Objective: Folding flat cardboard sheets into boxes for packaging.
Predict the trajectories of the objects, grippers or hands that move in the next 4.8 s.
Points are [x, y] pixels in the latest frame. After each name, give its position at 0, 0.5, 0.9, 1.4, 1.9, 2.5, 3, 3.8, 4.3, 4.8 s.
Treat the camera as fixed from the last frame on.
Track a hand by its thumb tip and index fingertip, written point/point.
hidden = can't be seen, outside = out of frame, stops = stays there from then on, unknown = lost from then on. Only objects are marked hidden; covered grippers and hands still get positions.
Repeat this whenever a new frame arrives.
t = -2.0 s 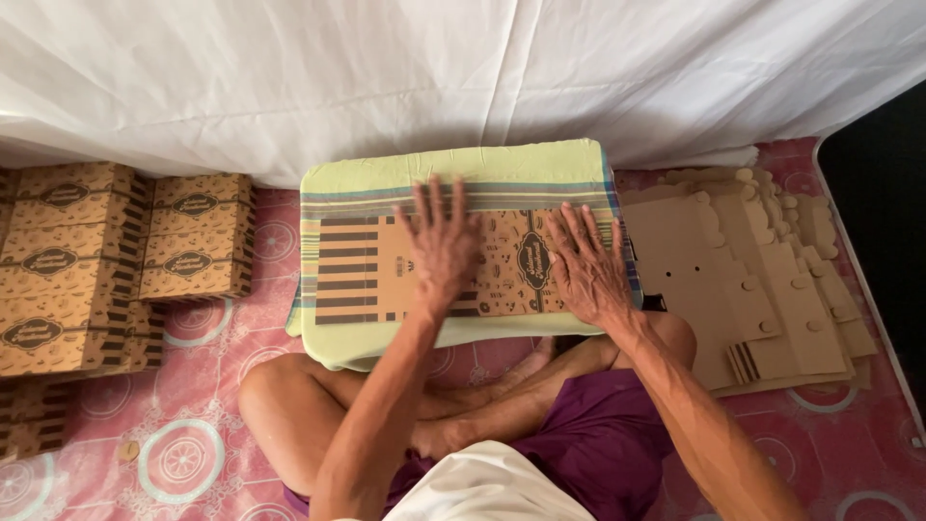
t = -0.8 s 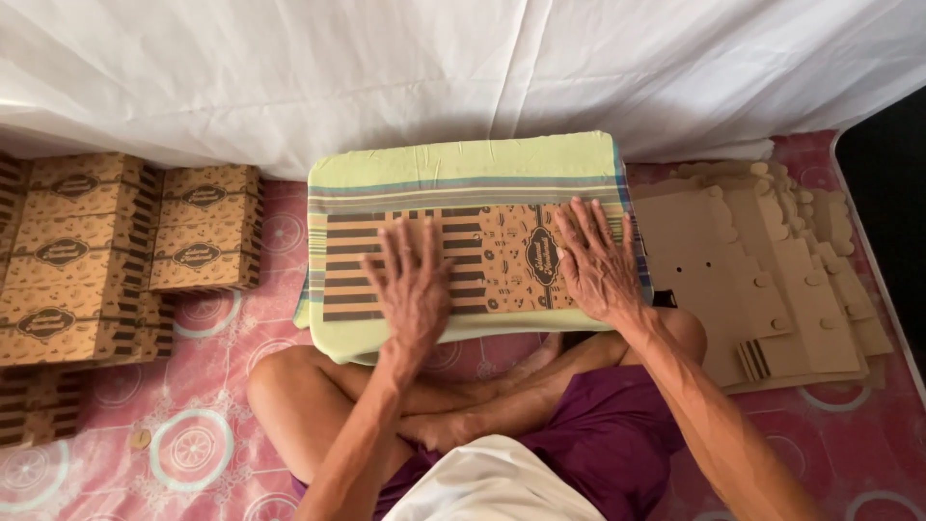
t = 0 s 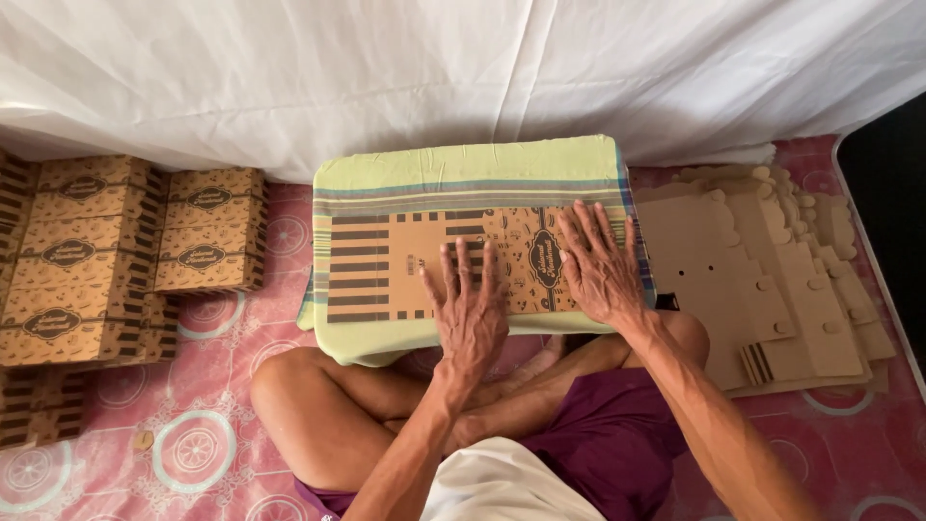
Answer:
left hand: [502, 285]/[488, 241] [340, 284]/[325, 247] [472, 274]/[467, 233] [366, 228]/[351, 193] [486, 251]/[482, 215] [455, 255]/[458, 217] stops
right hand: [565, 254]/[558, 214] [563, 253]/[556, 213] [566, 251]/[559, 212] [563, 252]/[557, 213] [562, 252]/[555, 211] [470, 253]/[471, 215] [551, 253]/[553, 212] [608, 258]/[603, 217] [583, 265]/[575, 241] [593, 330]/[587, 303]

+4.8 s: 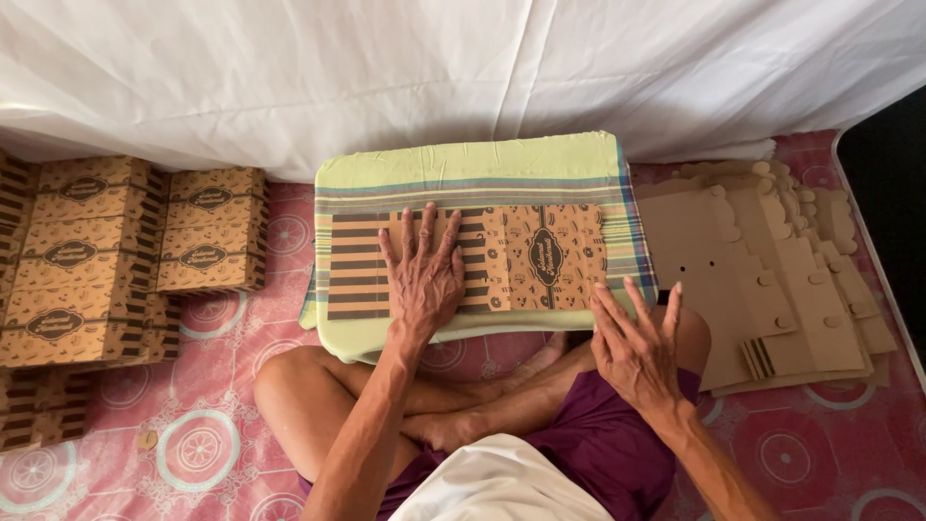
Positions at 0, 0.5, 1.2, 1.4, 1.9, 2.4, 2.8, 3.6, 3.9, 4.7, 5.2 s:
left hand: [456, 253]/[458, 213] [468, 255]/[456, 213] [478, 258]/[456, 215] stops
right hand: [598, 326]/[591, 299] [483, 308]/[488, 260] [516, 329]/[506, 299] [514, 256]/[504, 249] [502, 212]/[506, 217] [505, 251]/[512, 255] [508, 281]/[513, 284] [512, 312]/[517, 311] [513, 250]/[513, 252] [512, 306]/[519, 305] [547, 322]/[537, 289]

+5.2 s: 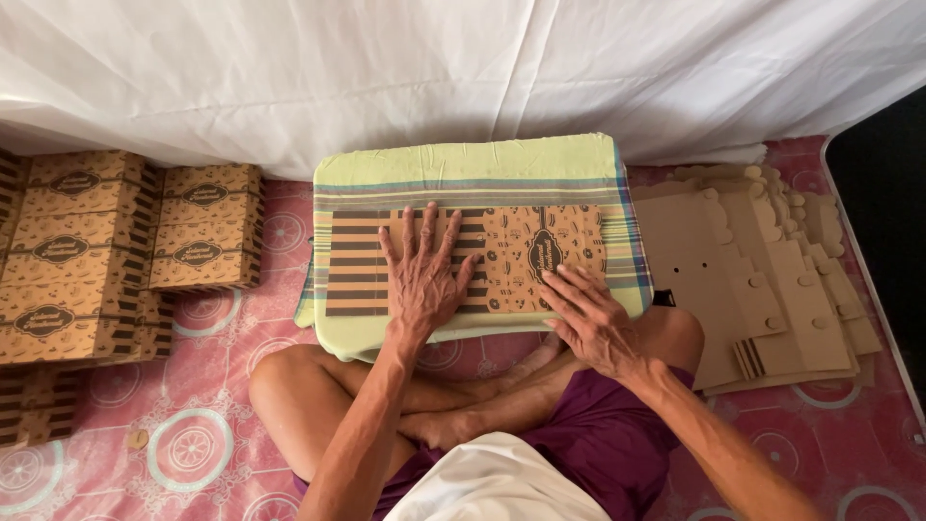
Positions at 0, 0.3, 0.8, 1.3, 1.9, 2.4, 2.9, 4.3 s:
left hand: [479, 257]/[459, 213] [478, 258]/[459, 215] [478, 258]/[460, 215] [478, 258]/[459, 215] [477, 259]/[460, 215] [474, 258]/[458, 215] [518, 263]/[523, 222] [487, 352]/[508, 305]
right hand: [547, 318]/[537, 285] [588, 252]/[574, 240] [580, 227]/[574, 222] [592, 269]/[586, 265] [598, 314]/[588, 303] [519, 271]/[530, 223] [531, 267]/[526, 225] [516, 346]/[507, 319]

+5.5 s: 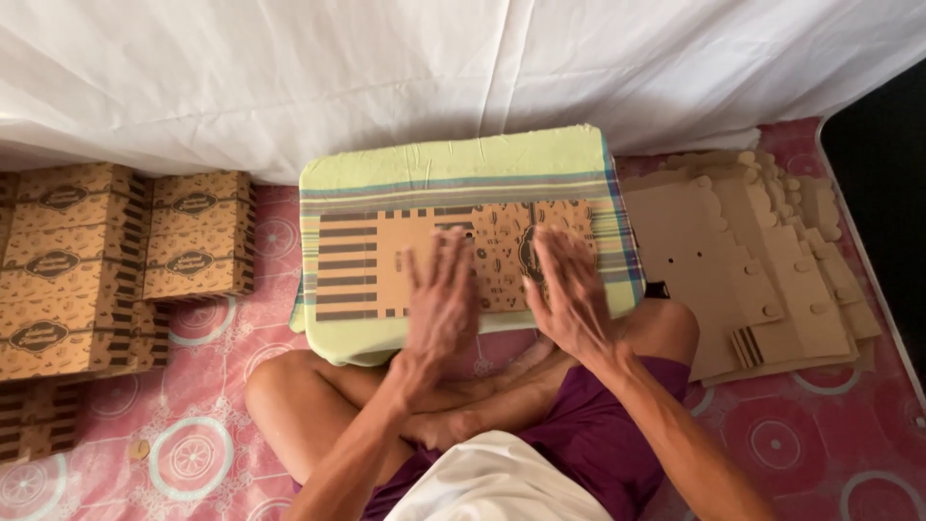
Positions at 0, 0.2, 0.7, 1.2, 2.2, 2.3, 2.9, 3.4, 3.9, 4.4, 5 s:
left hand: [467, 283]/[470, 240] [503, 263]/[509, 217] [359, 248]/[357, 207] [389, 202]/[375, 218] [366, 221]/[358, 236] [348, 223]/[339, 239] [360, 222]/[345, 198] [442, 256]/[429, 219] stops
right hand: [528, 278]/[533, 235] [514, 253]/[507, 213] [508, 252]/[505, 213] [503, 256]/[502, 216] [500, 259]/[501, 220] [500, 259]/[501, 221] [498, 257]/[498, 220] [484, 208]/[488, 206] [477, 214]/[491, 222] [530, 207]/[541, 213] [568, 196]/[577, 195]

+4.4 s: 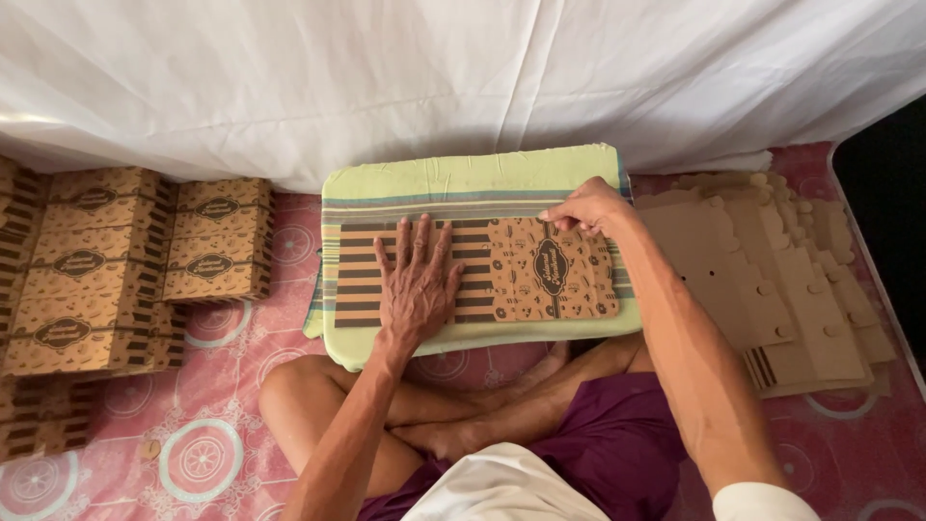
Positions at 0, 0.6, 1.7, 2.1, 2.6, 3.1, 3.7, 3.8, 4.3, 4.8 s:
printed brown cardboard box blank: [475, 271] [475, 271] [474, 270] [473, 259] [501, 259] [514, 223] [465, 235] [467, 234] [462, 238] [460, 241]
left hand: [460, 266]/[449, 226] [458, 265]/[447, 224] [472, 316]/[468, 292] [478, 295]/[479, 278] [500, 255]/[493, 264] [427, 168]/[429, 217] [428, 246]/[401, 231] [440, 262]/[409, 240] [428, 269]/[408, 243] [392, 250]/[393, 226]
right hand: [548, 220]/[559, 226] [587, 211]/[596, 209] [571, 319]/[564, 279] [599, 278]/[583, 268] [645, 246]/[726, 197] [542, 338]/[547, 287] [525, 283]/[530, 281] [519, 282]/[534, 273] [538, 280]/[545, 262] [545, 287]/[558, 257]

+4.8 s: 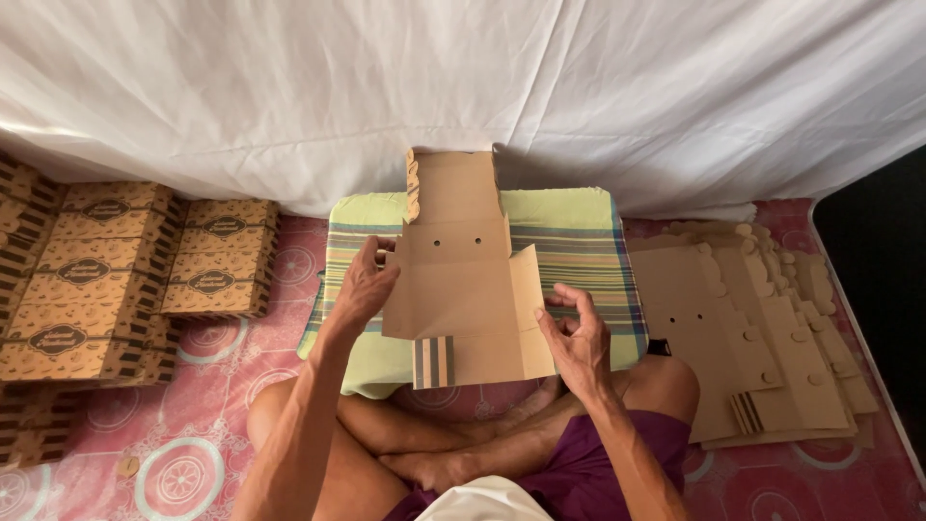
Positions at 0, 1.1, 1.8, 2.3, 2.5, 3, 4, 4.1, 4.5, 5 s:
printed brown cardboard box blank: [463, 265] [464, 261] [466, 259] [463, 255] [462, 255] [467, 252] [479, 258] stops
left hand: [396, 269]/[398, 246] [398, 288]/[376, 244] [429, 359]/[408, 316] [438, 357]/[403, 305] [419, 320]/[363, 271] [433, 297]/[427, 323] [441, 289]/[439, 307] [444, 312]/[436, 312] [450, 346]/[436, 332] [455, 340]/[440, 332]
right hand: [543, 314]/[557, 286] [553, 318]/[570, 294] [542, 329]/[552, 310] [524, 356]/[527, 335] [526, 319]/[547, 296] [540, 293]/[539, 295] [469, 343]/[473, 329] [471, 341]/[473, 324] [471, 342]/[472, 324] [477, 336]/[481, 317]

